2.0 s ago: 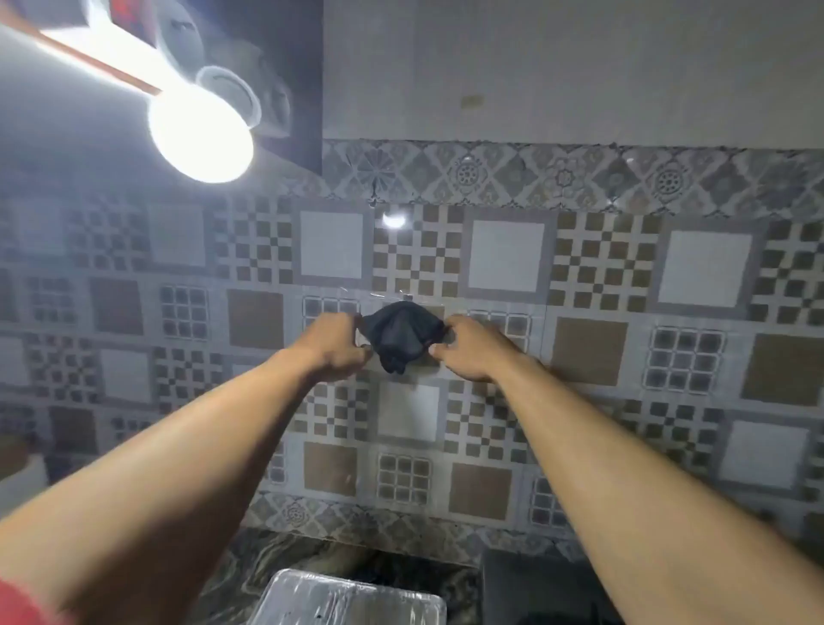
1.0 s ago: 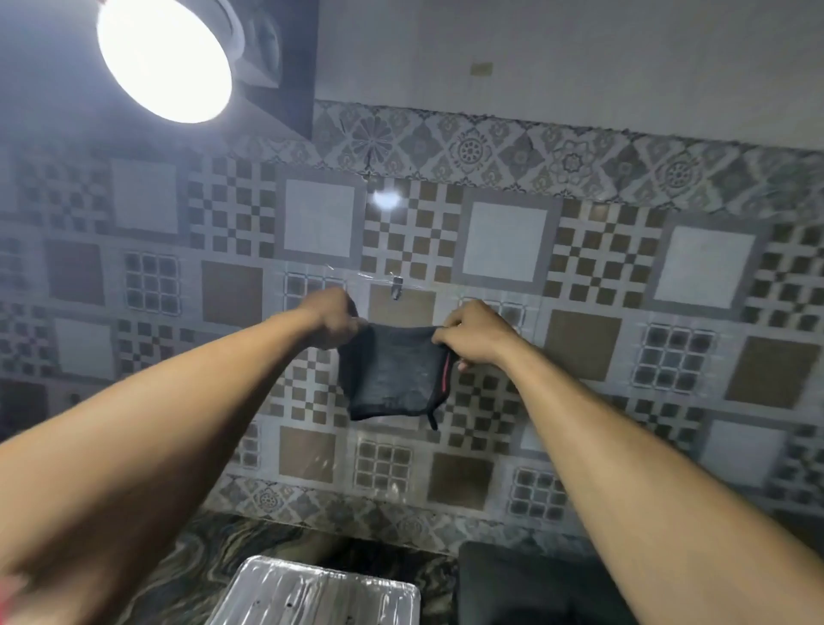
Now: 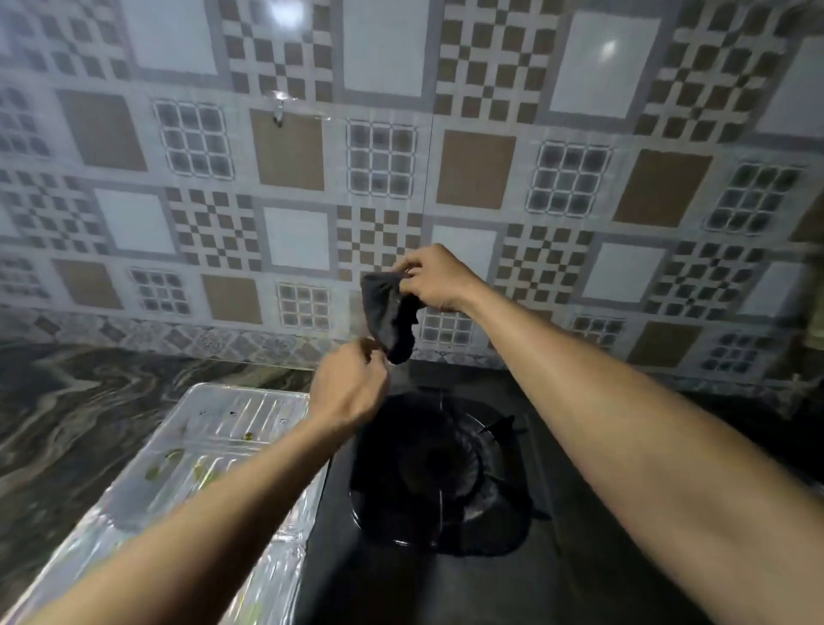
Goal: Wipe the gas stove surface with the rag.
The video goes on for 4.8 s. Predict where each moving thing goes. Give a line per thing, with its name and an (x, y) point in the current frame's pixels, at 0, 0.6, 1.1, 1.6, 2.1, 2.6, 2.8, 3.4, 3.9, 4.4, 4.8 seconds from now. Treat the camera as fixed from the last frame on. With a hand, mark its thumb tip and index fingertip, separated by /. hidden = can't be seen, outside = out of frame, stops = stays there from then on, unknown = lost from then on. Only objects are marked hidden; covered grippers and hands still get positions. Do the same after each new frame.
dark gray rag with red tag: (390, 313) (384, 378) (422, 376) (458, 381) (530, 387) (621, 407) (624, 415) (538, 453) (616, 418) (646, 473) (551, 522)
left hand: (374, 355)/(381, 358) (441, 424)/(397, 388) (455, 420)/(419, 382) (492, 423)/(455, 383) (525, 446)/(495, 391) (525, 452)/(505, 400) (524, 452)/(503, 403) (519, 451)/(500, 407) (524, 452)/(499, 406) (530, 454)/(504, 409) (516, 453)/(497, 411)
right hand: (407, 287)/(392, 284) (382, 369)/(369, 365) (431, 376)/(405, 360) (473, 381)/(445, 357) (531, 390)/(526, 367) (608, 412)/(620, 391) (614, 422)/(625, 402) (539, 472)/(530, 438) (604, 425)/(614, 406) (636, 482)/(644, 454) (554, 550)/(538, 508)

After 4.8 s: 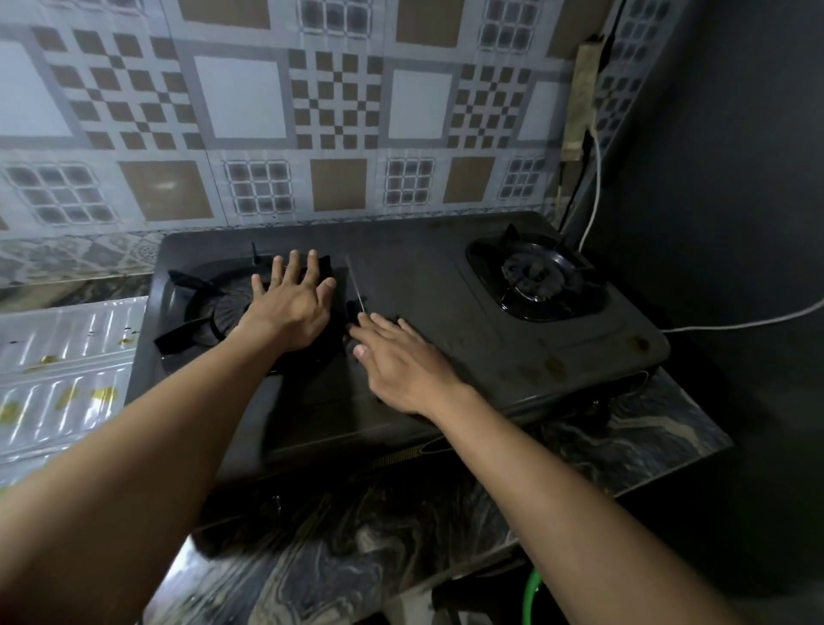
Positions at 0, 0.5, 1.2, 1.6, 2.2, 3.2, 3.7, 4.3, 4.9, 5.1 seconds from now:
dark gray rag with red tag: (362, 326) (455, 310) (358, 364) (354, 395) (492, 350) (629, 321) (604, 271) (539, 217) (497, 217) (487, 215)
left hand: (328, 282)/(311, 253) (339, 299)/(324, 262) (335, 307)/(334, 272) (337, 306)/(333, 272) (457, 330)/(436, 285) (483, 326)/(455, 284) (493, 315)/(455, 284) (480, 301)/(450, 263) (441, 298)/(418, 255) (440, 299)/(418, 254)
right hand: (363, 343)/(353, 321) (453, 317)/(459, 294) (354, 377)/(353, 348) (347, 410)/(345, 370) (495, 359)/(493, 326) (638, 326)/(630, 306) (608, 275)/(594, 263) (544, 214)/(532, 203) (498, 223)/(490, 203) (491, 224)/(477, 207)

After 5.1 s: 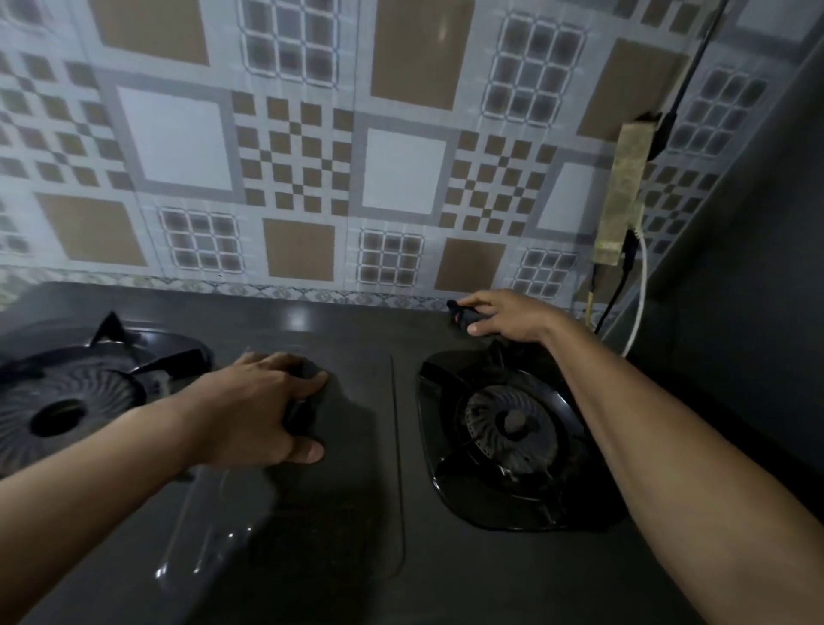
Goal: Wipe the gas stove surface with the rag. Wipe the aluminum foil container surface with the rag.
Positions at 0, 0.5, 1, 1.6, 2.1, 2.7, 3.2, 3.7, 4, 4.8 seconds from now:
dark gray rag with red tag: (469, 317) (378, 310) (345, 323) (154, 502) outside outside outside outside outside outside
left hand: (328, 448)/(334, 364) (323, 448)/(330, 362) (308, 439)/(301, 387) (90, 424)/(124, 350) (30, 447)/(106, 361) outside/(70, 364) outside/(60, 358) outside outside outside
right hand: (471, 330)/(460, 304) (379, 318)/(378, 290) (364, 331)/(333, 302) (147, 516)/(159, 449) outside/(57, 545) outside outside outside outside outside

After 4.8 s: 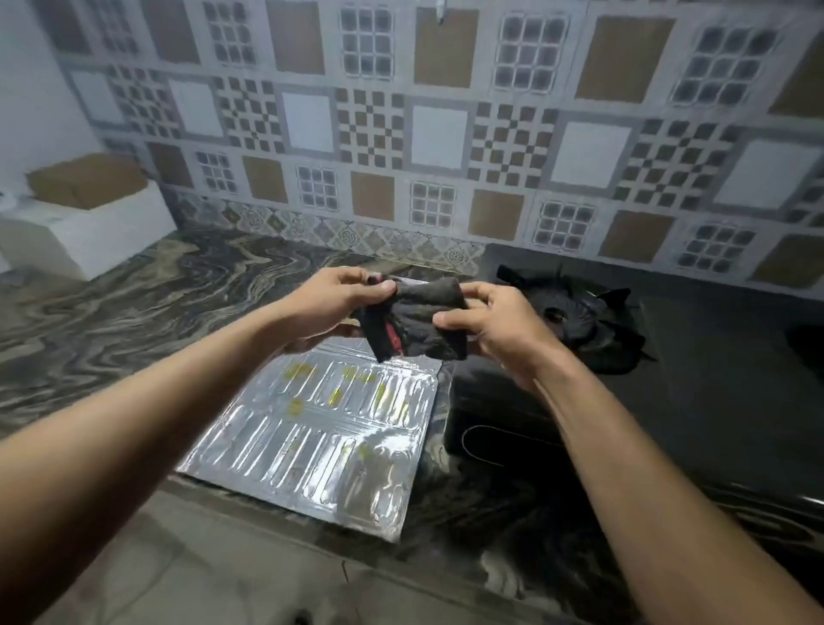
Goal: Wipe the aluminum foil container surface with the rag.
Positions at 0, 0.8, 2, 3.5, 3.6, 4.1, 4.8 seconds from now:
dark gray rag with red tag: (416, 318) (333, 309) (336, 283) (323, 300) (318, 305) (376, 325) (410, 328)
left hand: (395, 290)/(399, 295) (317, 306)/(317, 291) (313, 302)/(338, 271) (313, 305)/(343, 273) (313, 306)/(343, 272) (313, 304)/(342, 270) (298, 339)/(326, 292)
right hand: (432, 324)/(435, 297) (340, 288)/(349, 279) (328, 281)/(344, 270) (319, 306)/(329, 289) (315, 315)/(321, 294) (376, 335)/(383, 309) (400, 335)/(419, 318)

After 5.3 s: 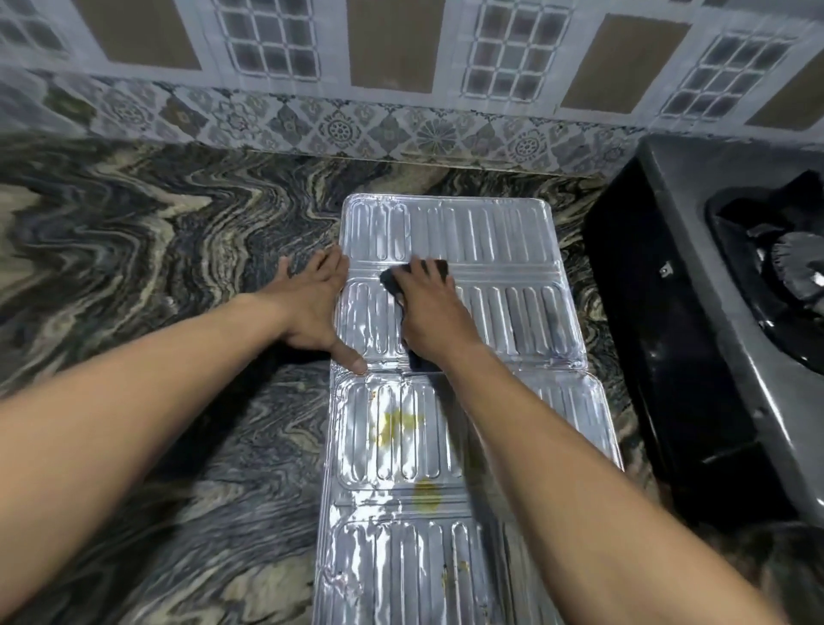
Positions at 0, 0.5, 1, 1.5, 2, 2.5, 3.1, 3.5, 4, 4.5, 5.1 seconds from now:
dark gray rag with red tag: (409, 281) (467, 306) (520, 333) (537, 393) (359, 408) (526, 412) (563, 439) (345, 501) (579, 523) (322, 597) (616, 566)
left hand: (368, 372)/(345, 255) (363, 375)/(341, 254) (364, 371)/(362, 260) (362, 372)/(362, 262) (361, 371)/(362, 262) (363, 371)/(363, 264) (349, 424)/(373, 350) (348, 423)/(373, 349) (349, 422)/(372, 348) (350, 424)/(370, 349) (349, 419)/(361, 342)
right hand: (415, 309)/(395, 266) (475, 321)/(459, 281) (535, 337)/(501, 324) (548, 428)/(553, 369) (340, 439)/(347, 385) (531, 443)/(536, 383) (563, 467)/(562, 419) (337, 543)/(343, 472) (573, 549)/(589, 490) outside/(310, 571) (605, 589)/(607, 526)

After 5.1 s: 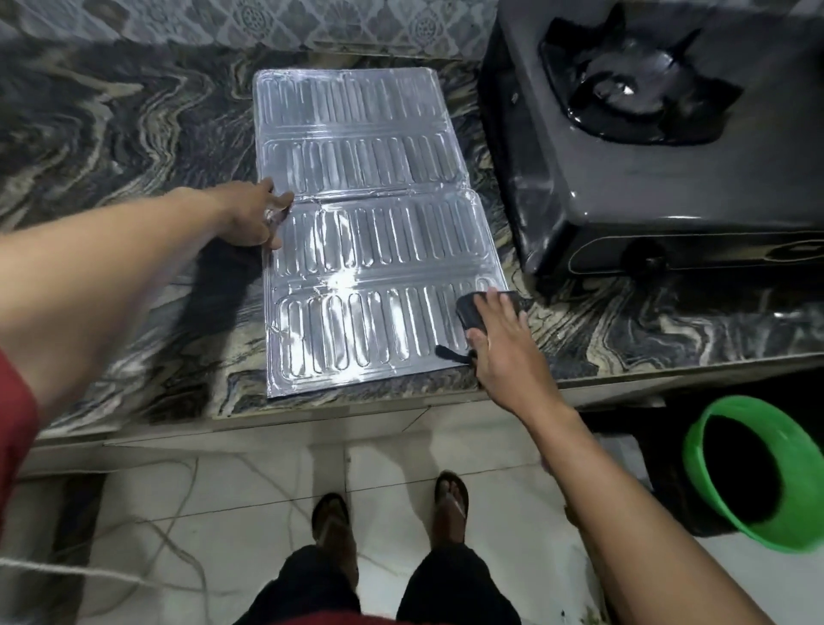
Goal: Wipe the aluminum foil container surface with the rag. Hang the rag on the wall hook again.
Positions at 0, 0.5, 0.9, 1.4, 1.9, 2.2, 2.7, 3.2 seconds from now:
dark gray rag with red tag: (484, 314) (494, 316) (540, 249) (602, 162) (591, 74) outside outside outside
left hand: (281, 244)/(287, 187) (406, 287)/(404, 249) (531, 221)/(507, 220) (580, 124)/(591, 105) outside outside outside outside
right hand: (474, 327)/(480, 292) (503, 314)/(486, 309) (553, 222)/(541, 195) (617, 118)/(615, 71) (615, 56)/outside outside outside outside

